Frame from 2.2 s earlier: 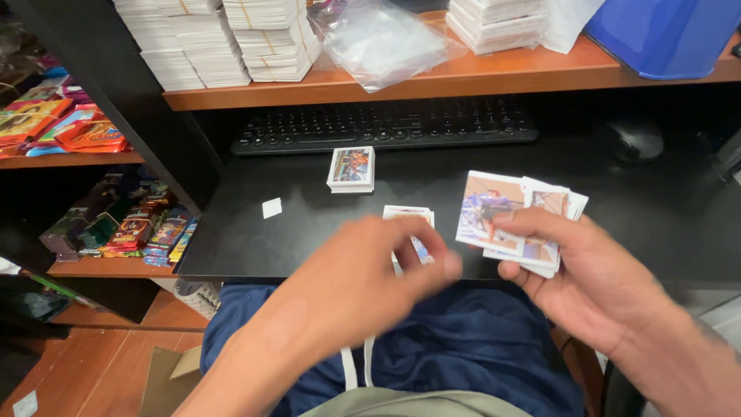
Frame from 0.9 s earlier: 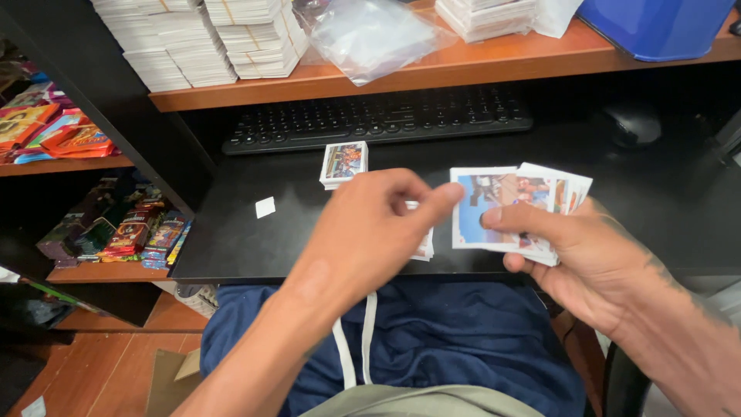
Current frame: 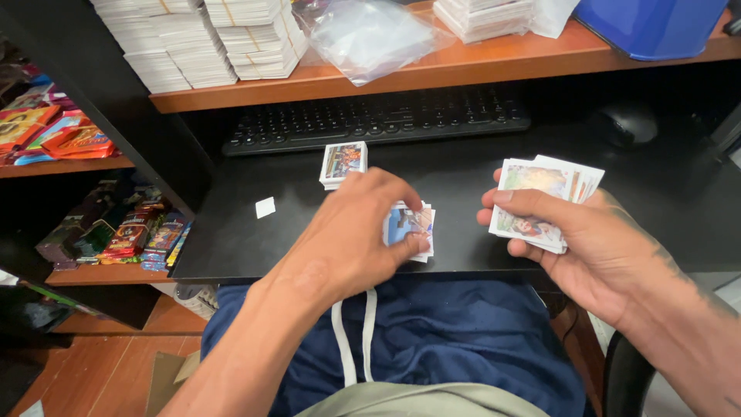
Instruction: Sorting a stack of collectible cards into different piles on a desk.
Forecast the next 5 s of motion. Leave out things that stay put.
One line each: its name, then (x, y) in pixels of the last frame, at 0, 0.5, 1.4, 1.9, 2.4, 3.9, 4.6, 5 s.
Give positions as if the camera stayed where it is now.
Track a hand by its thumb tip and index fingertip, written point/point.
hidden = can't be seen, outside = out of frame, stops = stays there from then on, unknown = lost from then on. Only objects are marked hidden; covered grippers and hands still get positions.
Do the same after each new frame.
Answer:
fanned stack of collectible cards: (544, 200) (531, 209) (513, 219) (527, 212) (530, 212) (540, 206) (536, 203) (526, 213)
loose pile of collectible cards: (409, 233) (405, 233) (407, 236) (416, 255) (422, 252) (413, 245) stops
card with light blue portrait: (408, 229) (404, 230) (408, 233) (416, 253) (420, 250) hidden hidden hidden
card with pastel group photo: (530, 200) (514, 209) (494, 222) (508, 214) (511, 212) (409, 240) hidden hidden
card with blue checkered outfit: hidden hidden hidden hidden hidden (494, 204) (415, 231) (415, 238)
card with white cap and red shirt: hidden hidden hidden hidden hidden hidden (510, 200) (489, 211)
left hand: (422, 244)/(413, 217) (416, 252)/(411, 238) (421, 254)/(416, 239) (424, 289)/(424, 257) (429, 281)/(422, 252) (403, 226)/(375, 237) (415, 215)/(394, 240) (415, 209)/(386, 229)
right hand: (494, 196)/(492, 184) (496, 204)/(480, 192) (479, 221)/(461, 210) (494, 212)/(476, 199) (496, 209)/(482, 197) (498, 208)/(502, 187) (502, 206)/(488, 200) (483, 216)/(482, 207)

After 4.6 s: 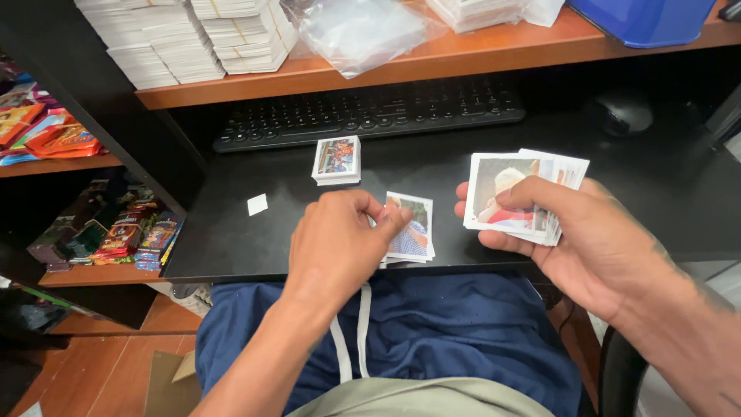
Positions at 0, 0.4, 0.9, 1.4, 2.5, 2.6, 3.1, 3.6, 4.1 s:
fanned stack of collectible cards: (529, 195) (519, 205) (514, 206) (520, 203) (532, 192) (537, 191) (505, 215) (533, 195) (512, 209)
card with white cap and red shirt: (502, 192) (482, 205) (424, 220) (409, 232) hidden hidden hidden hidden hidden
card with red cap portrait: hidden hidden (485, 205) (479, 200) (405, 238) (405, 238) hidden hidden hidden
card with pink headscarf portrait: hidden hidden hidden hidden (498, 182) (506, 175) (446, 218) (404, 237) hidden
yellow card with red-haired figure: hidden hidden hidden hidden hidden hidden hidden (496, 190) (427, 213)
left hand: (408, 209)/(387, 235) (408, 204)/(378, 224) (424, 195)/(395, 231) (428, 195)/(397, 226) (364, 132)/(397, 157) (317, 106)/(380, 125) (439, 198)/(419, 235) (396, 228)/(366, 250) (425, 196)/(404, 232)
right hand: (495, 199)/(481, 193) (475, 209)/(474, 200) (475, 206)/(469, 186) (479, 206)/(478, 186) (495, 188)/(505, 173) (506, 183)/(514, 169) (450, 224)/(452, 201) (499, 199)/(505, 179) (474, 209)/(470, 193)

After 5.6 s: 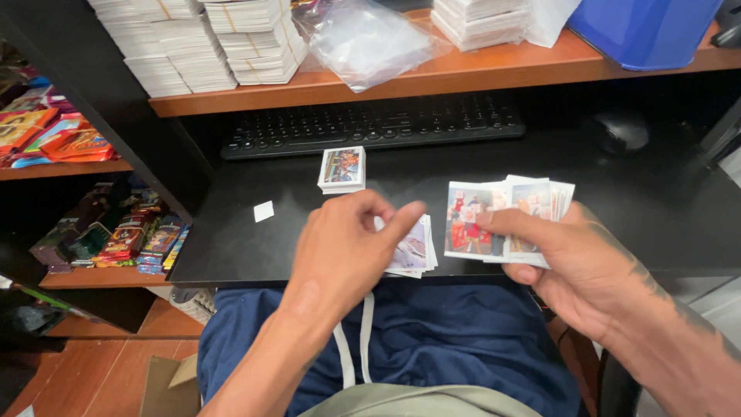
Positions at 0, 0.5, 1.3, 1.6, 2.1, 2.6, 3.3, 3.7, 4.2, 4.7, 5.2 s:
fanned stack of collectible cards: (523, 220) (521, 217) (528, 212) (520, 223) (528, 213) (513, 232) (525, 223) (525, 217) (518, 224) stops
card with red jerseys: (476, 220) (403, 241) hidden hidden hidden hidden hidden hidden hidden hidden hidden
card with yellow and red figures: hidden (498, 212) (408, 247) (413, 243) hidden hidden hidden hidden hidden hidden hidden
card with group in white: hidden hidden (501, 207) (478, 222) (406, 249) hidden hidden hidden hidden hidden hidden
card with brown and blue picture: hidden hidden hidden hidden (499, 208) (459, 239) (408, 253) hidden hidden hidden hidden
card with couple photo: hidden hidden hidden hidden hidden hidden (474, 223) (413, 241) hidden hidden hidden
card with figures in blue: hidden hidden hidden hidden hidden hidden hidden (498, 213) (460, 233) (394, 244) hidden
card with purple and gold picture: hidden hidden hidden hidden hidden hidden hidden hidden hidden (485, 221) (407, 225)
left hand: (420, 209)/(399, 239) (397, 220)/(382, 244) (396, 228)/(376, 244) (423, 211)/(405, 229) (401, 230)/(379, 251) (455, 212)/(436, 251) (415, 210)/(403, 240) (407, 225)/(390, 250) (448, 214)/(420, 250) (395, 229)/(359, 259) (403, 213)/(382, 247)
right hand: (473, 220)/(479, 201) (492, 220)/(479, 220) (499, 211)/(487, 196) (472, 228)/(473, 202) (497, 213)/(479, 196) (455, 244)/(461, 217) (471, 236)/(471, 208) (496, 213)/(479, 203) (460, 240)/(467, 212) (480, 221)/(474, 203) (485, 217)/(476, 211)

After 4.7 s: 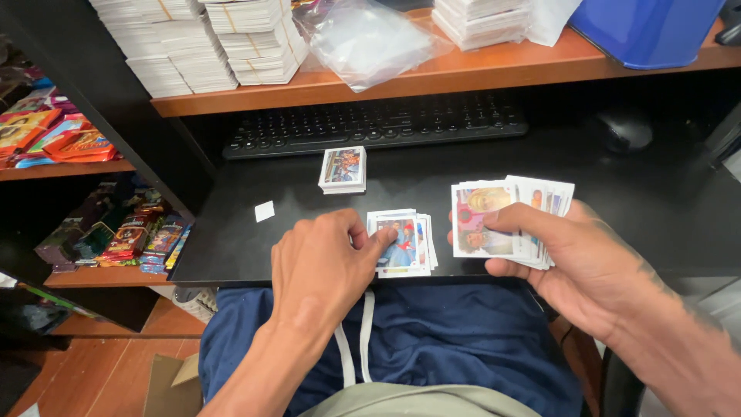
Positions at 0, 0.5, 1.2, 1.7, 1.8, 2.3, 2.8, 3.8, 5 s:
fanned stack of collectible cards: (519, 220) (515, 220) (502, 229) (524, 221) (522, 220) (522, 212) (521, 221) stops
card with purple and gold picture: (485, 220) (406, 224) hidden hidden hidden hidden hidden hidden hidden
card with figure in red: hidden (485, 217) (420, 231) (402, 247) (403, 245) hidden hidden hidden hidden
card with dark purple photo: hidden hidden (481, 229) (481, 219) (477, 218) (408, 226) (408, 247) hidden hidden
card with cream picture: hidden hidden hidden hidden hidden (499, 206) (467, 219) hidden hidden
card with blue figure on greenery: hidden hidden hidden hidden hidden hidden (520, 216) (445, 219) hidden
card with reddish picture: hidden hidden hidden hidden hidden hidden hidden (504, 221) (399, 238)
left hand: (395, 228)/(359, 258) (402, 212)/(382, 246) (428, 208)/(392, 251) (398, 231)/(364, 257) (405, 215)/(371, 252) (407, 208)/(377, 241) (435, 194)/(423, 230) (436, 205)/(416, 237) (394, 230)/(363, 247)
right hand: (479, 220)/(474, 202) (485, 216)/(476, 210) (467, 226)/(457, 216) (481, 221)/(490, 199) (476, 221)/(477, 200) (501, 209)/(477, 200) (468, 227)/(469, 196) (472, 220)/(470, 208) (478, 217)/(489, 200)

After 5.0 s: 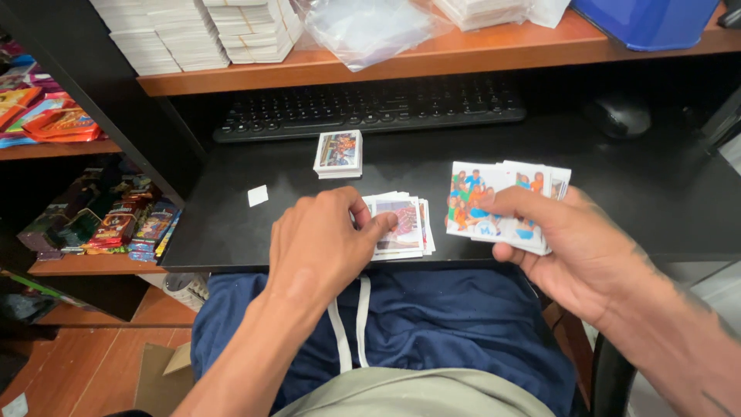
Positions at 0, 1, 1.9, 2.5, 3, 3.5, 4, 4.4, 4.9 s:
fanned stack of collectible cards: (521, 206) (521, 206) (523, 206) (526, 202) (507, 211) (525, 200) (512, 210) (531, 194) (517, 203)
card with colorful cartoon group: (478, 199) (396, 228) hidden hidden hidden hidden hidden hidden hidden
card with orange cartoon figures: hidden (477, 200) (397, 228) hidden hidden hidden hidden hidden hidden
white card with two figures: hidden hidden (476, 198) (403, 229) hidden hidden hidden hidden hidden
card with red and gray photo: hidden hidden hidden (487, 199) (449, 216) (403, 230) hidden hidden hidden
card with foliage and red block: hidden hidden hidden hidden (507, 208) (500, 198) (459, 214) (404, 227) hidden
green card with two people: hidden hidden hidden hidden hidden hidden (510, 209) (501, 191) (465, 205)
left hand: (391, 216)/(360, 233) (391, 209)/(361, 226) (395, 203)/(369, 230) (403, 219)/(371, 243) (453, 186)/(436, 219) (406, 214)/(369, 235) (449, 189)/(423, 226) (399, 216)/(372, 233) (454, 180)/(438, 215)
right hand: (477, 203)/(488, 185) (472, 206)/(473, 189) (472, 204)/(468, 184) (486, 203)/(496, 183) (455, 217)/(461, 194) (488, 195)/(484, 187) (456, 213)/(462, 199) (497, 194)/(485, 180) (458, 214)/(470, 189)

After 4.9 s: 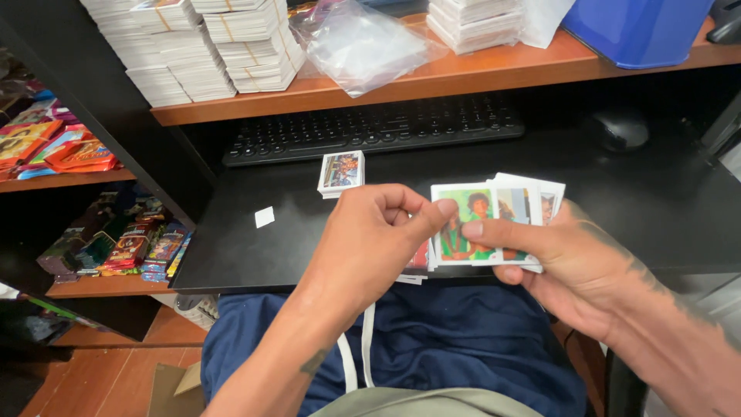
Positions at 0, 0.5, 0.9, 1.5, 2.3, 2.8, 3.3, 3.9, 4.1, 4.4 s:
fanned stack of collectible cards: (516, 220) (532, 209) (528, 215) (521, 218) (518, 222) (534, 204) (507, 228) (522, 216) (522, 220) (513, 227)
loose pile of collectible cards: (416, 261) (416, 261) (416, 261) (403, 250) stops
green card with two people: (465, 224) (403, 244) (410, 257) hidden hidden hidden hidden hidden hidden hidden
card with woman in teal: (512, 220) (491, 206) (480, 213) (412, 252) (406, 243) hidden hidden hidden hidden hidden
card with sky blue and white portrait: hidden hidden hidden (505, 222) (481, 221) (400, 239) hidden hidden hidden hidden
card with orange and yellow picture: hidden hidden hidden hidden hidden (511, 200) (459, 226) (402, 239) (403, 241) hidden
card with long-haired woman: hidden hidden hidden hidden hidden hidden (509, 217) (487, 210) (477, 217) (446, 225)
left hand: (453, 200)/(439, 234) (391, 230)/(373, 246) (425, 204)/(407, 232) (416, 241)/(389, 230) (440, 257)/(412, 234) (400, 224)/(374, 242) (453, 205)/(421, 246) (400, 224)/(367, 243) (419, 201)/(392, 235) (444, 201)/(410, 245)
right hand: (460, 232)/(470, 207) (489, 206)/(493, 191) (474, 216)/(478, 197) (468, 222)/(471, 217) (479, 223)/(472, 205) (506, 204)/(483, 186) (453, 236)/(455, 207) (487, 218)/(469, 204) (478, 226)/(479, 197) (462, 229)/(466, 212)

